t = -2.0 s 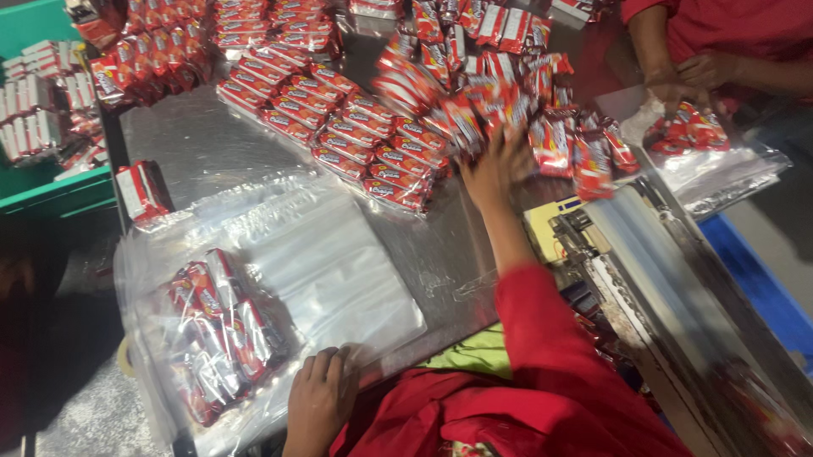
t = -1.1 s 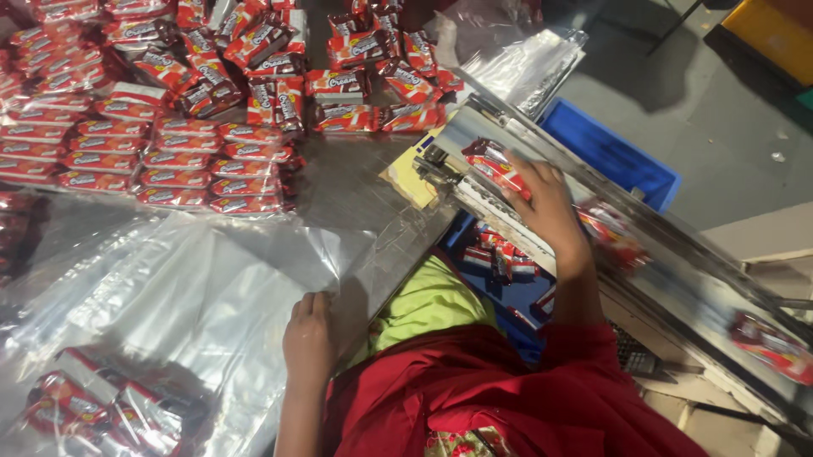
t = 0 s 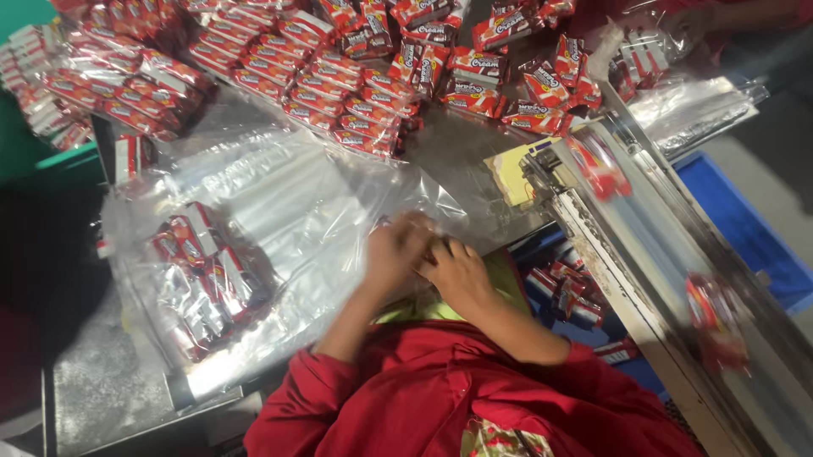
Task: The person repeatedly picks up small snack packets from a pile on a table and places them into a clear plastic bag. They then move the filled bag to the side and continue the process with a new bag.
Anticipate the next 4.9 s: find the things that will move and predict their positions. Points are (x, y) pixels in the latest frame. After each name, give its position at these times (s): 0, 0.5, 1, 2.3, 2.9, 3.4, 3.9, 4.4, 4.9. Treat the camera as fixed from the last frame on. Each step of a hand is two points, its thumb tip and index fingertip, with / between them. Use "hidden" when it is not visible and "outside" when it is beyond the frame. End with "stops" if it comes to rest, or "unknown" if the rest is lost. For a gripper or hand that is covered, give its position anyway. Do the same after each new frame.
clear plastic bag: (387, 209) (421, 206) (433, 205) (429, 196) (449, 205) (420, 200) (430, 200) (428, 200) (393, 147)
bunch of red snack packets: (406, 235) (422, 209) (435, 203) (425, 187) (435, 183) (403, 181) (410, 184) (401, 171) (372, 128)
bunch of red snack packets: hidden hidden (618, 169) (683, 210) (476, 229) (452, 223) (461, 223) (447, 206) (409, 161)
bunch of red snack packets: hidden hidden hidden hidden hidden (726, 328) (665, 271) (466, 212) hidden
left hand: (416, 233)/(413, 225) (432, 268)/(416, 254) (437, 264)/(428, 249) (441, 255)/(433, 249) (474, 275)/(477, 269) (443, 265)/(428, 252) (446, 259)/(433, 253) (455, 278)/(454, 267) (405, 295)/(392, 284)
right hand: (432, 276)/(421, 244) (437, 250)/(442, 221) (610, 191)/(636, 147) (645, 230)/(699, 183) (469, 269)/(496, 227) (545, 274)/(553, 235) (646, 296)/(681, 251) (463, 248)/(470, 223) (397, 189)/(382, 180)

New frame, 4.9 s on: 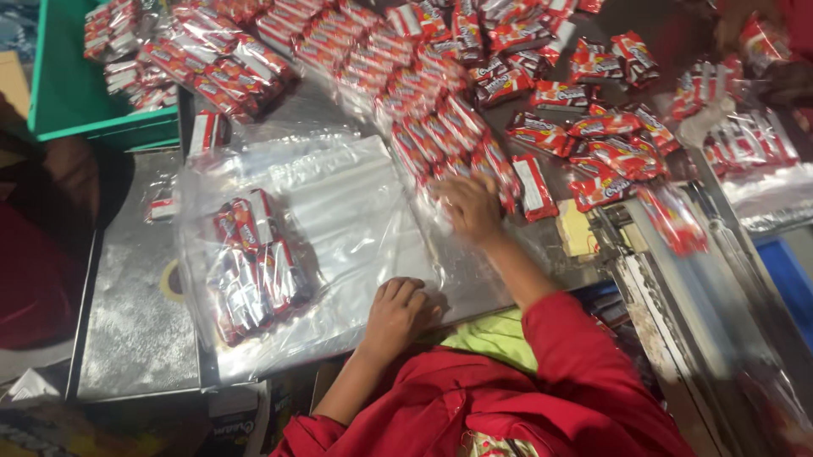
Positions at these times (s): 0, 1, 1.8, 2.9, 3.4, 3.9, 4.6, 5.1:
clear plastic bag: (451, 159) (466, 116) stops
clear plastic bag: (343, 228) (343, 228) (357, 216) (421, 223) (453, 228) (435, 230) (449, 229) (441, 230)
bunch of red snack packets: (434, 137) (456, 88) stops
bunch of red snack packets: (464, 175) (483, 136) stops
bunch of red snack packets: hidden (666, 221) (777, 301) (472, 264) (476, 241) (474, 228) (476, 225) (449, 219)
bunch of red snack packets: hidden hidden hidden hidden hidden (726, 285) (529, 333) (488, 223)
left hand: (436, 309)/(425, 295) (431, 290)/(439, 273) (422, 266)/(408, 272) (448, 237)/(451, 236) (448, 281)/(441, 275) (466, 296)/(457, 279) (452, 250)/(450, 258) (470, 286)/(467, 279)
right hand: (446, 201)/(433, 190) (664, 277)/(676, 251) (745, 310)/(800, 277) (480, 302)/(477, 263) (483, 260)/(485, 242) (692, 282)/(753, 259) (550, 353)/(538, 312) (463, 317)/(452, 297)

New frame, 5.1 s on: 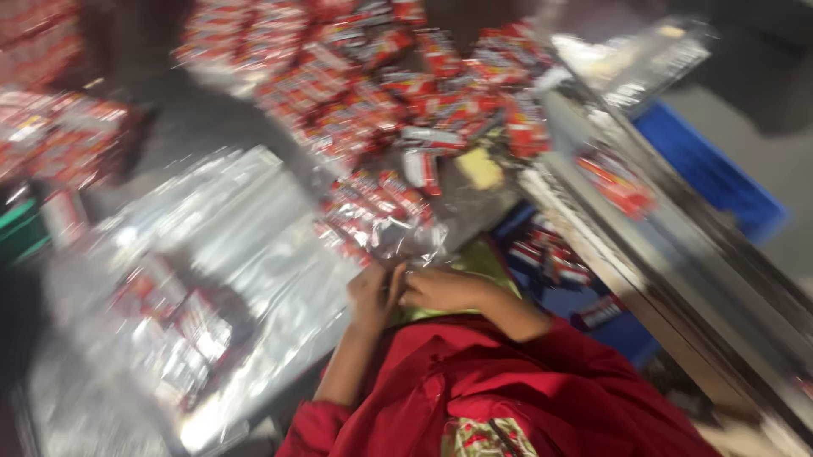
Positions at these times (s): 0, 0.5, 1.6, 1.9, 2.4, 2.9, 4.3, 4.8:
clear plastic bag: (379, 218) (381, 222) (391, 219) (398, 217) (382, 222) (384, 224) (384, 223) (334, 143)
bunch of red snack packets: (362, 213) (369, 213) (380, 206) (378, 212) (360, 206) (363, 207) (348, 217) hidden
bunch of red snack packets: (400, 203) (412, 207) (422, 205) hidden hidden hidden hidden hidden
bunch of red snack packets: hidden (638, 214) (552, 227) (445, 254) (412, 240) (418, 243) (392, 239) hidden
bunch of red snack packets: hidden hidden hidden hidden (587, 137) (514, 120) (401, 259) hidden
left hand: (404, 271)/(399, 265) (408, 270)/(402, 269) (386, 240)/(388, 245) (422, 266)/(426, 267) (414, 281)/(390, 262) (416, 285)/(396, 269) (434, 315)/(436, 303) (406, 298)/(406, 280)
right hand: (411, 301)/(396, 285) (621, 228)/(666, 187) (559, 273)/(563, 197) (443, 282)/(454, 253) (441, 295)/(456, 263) (506, 144)/(537, 105) (419, 264)/(417, 246) (317, 134)/(301, 125)

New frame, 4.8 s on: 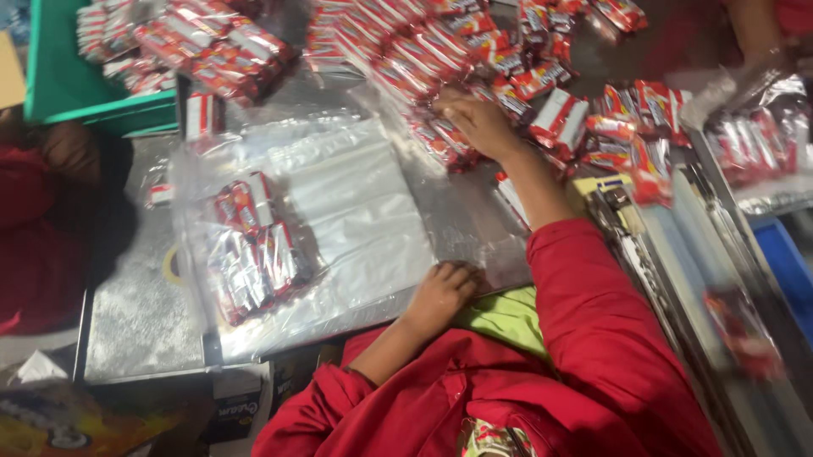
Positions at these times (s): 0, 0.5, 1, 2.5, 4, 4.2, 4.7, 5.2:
clear plastic bag: (451, 133) (476, 116) stops
clear plastic bag: (356, 216) (356, 216) (362, 208) (412, 204) (465, 222) (464, 221) (480, 225) (470, 223)
bunch of red snack packets: hidden (721, 249) (728, 277) (447, 244) (500, 222) stops
bunch of red snack packets: hidden hidden hidden hidden outside (749, 288) (498, 294) (586, 280)
left hand: (467, 298)/(473, 281) (443, 278)/(449, 261) (434, 262)/(419, 262) (460, 247)/(462, 236) (485, 284)/(476, 273) (483, 285)/(478, 272) (476, 279)/(475, 256) (481, 274)/(477, 260)
right hand: (450, 119)/(439, 106) (684, 259)/(704, 234) (706, 265)/(765, 242) (468, 275)/(464, 248) (807, 358)/outside (719, 303)/(792, 270) (538, 289)/(522, 256) (609, 291)/(597, 270)

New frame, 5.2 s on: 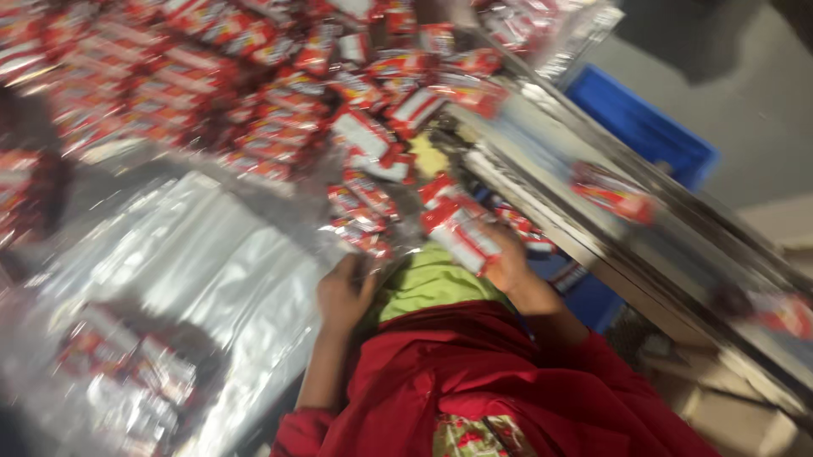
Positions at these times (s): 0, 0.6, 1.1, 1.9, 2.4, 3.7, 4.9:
clear plastic bag: (360, 218) (360, 218) (366, 214) (320, 231) (329, 232) (325, 220) (319, 208)
bunch of red snack packets: (361, 213) (360, 216) (367, 207) (321, 212) (329, 217) (297, 211) (274, 192)
bunch of red snack packets: (457, 226) (601, 163) (410, 299) (292, 247) (298, 250) hidden hidden
bunch of red snack packets: hidden hidden hidden (585, 170) (546, 148) (356, 230) (340, 219)
left hand: (373, 273)/(362, 262) (374, 272)/(367, 266) (365, 258)/(361, 265) (357, 274)/(350, 267) (365, 280)/(350, 279) (385, 276)/(353, 260) (361, 288)/(353, 282)
right hand: (478, 225)/(462, 210) (587, 198)/(607, 150) (438, 312)/(420, 269) (441, 270)/(427, 235) (540, 188)/(558, 125) (383, 258)/(394, 234) (367, 256)/(368, 226)

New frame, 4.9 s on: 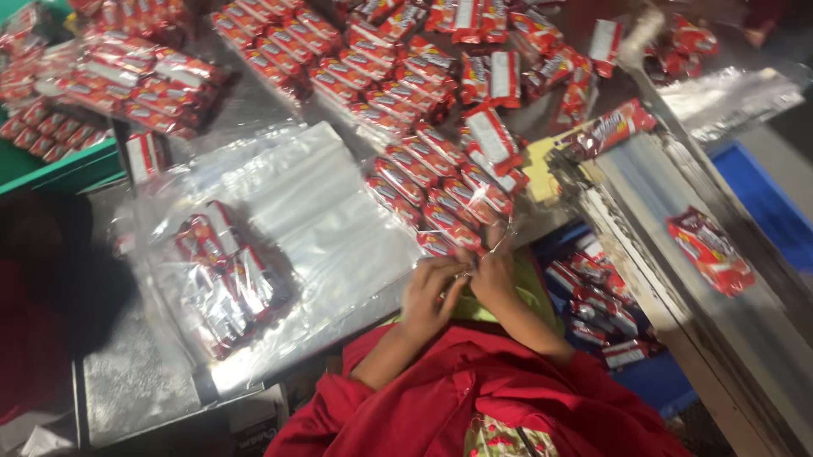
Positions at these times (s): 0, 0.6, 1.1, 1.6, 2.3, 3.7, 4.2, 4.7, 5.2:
clear plastic bag: (438, 197) (402, 119) (431, 93) stops
clear plastic bag: (318, 216) (318, 216) (353, 218) (422, 191) (440, 198) (390, 237) (435, 233) (449, 203) (455, 211)
bunch of red snack packets: (413, 168) (377, 100) hidden hidden hidden hidden hidden hidden hidden
bunch of red snack packets: (460, 213) (415, 131) hidden hidden hidden hidden hidden hidden hidden
bunch of red snack packets: hidden hidden hidden (702, 200) (761, 211) (411, 231) (453, 232) (453, 210) (452, 212)
left hand: (454, 281)/(450, 273) (377, 313)/(379, 290) (368, 276)/(369, 272) (429, 246)/(431, 237) (425, 255)/(432, 244) (452, 269)/(451, 243) (457, 295)/(441, 280) (450, 271)/(447, 261) (447, 271)/(445, 257)
right hand: (464, 257)/(477, 230) (403, 168)/(395, 128) (474, 251)/(473, 217) (686, 215)/(727, 183) (730, 219)/(769, 187) (449, 282)/(434, 259) (456, 260)/(467, 230) (670, 238)/(719, 206) (621, 177)/(647, 142)

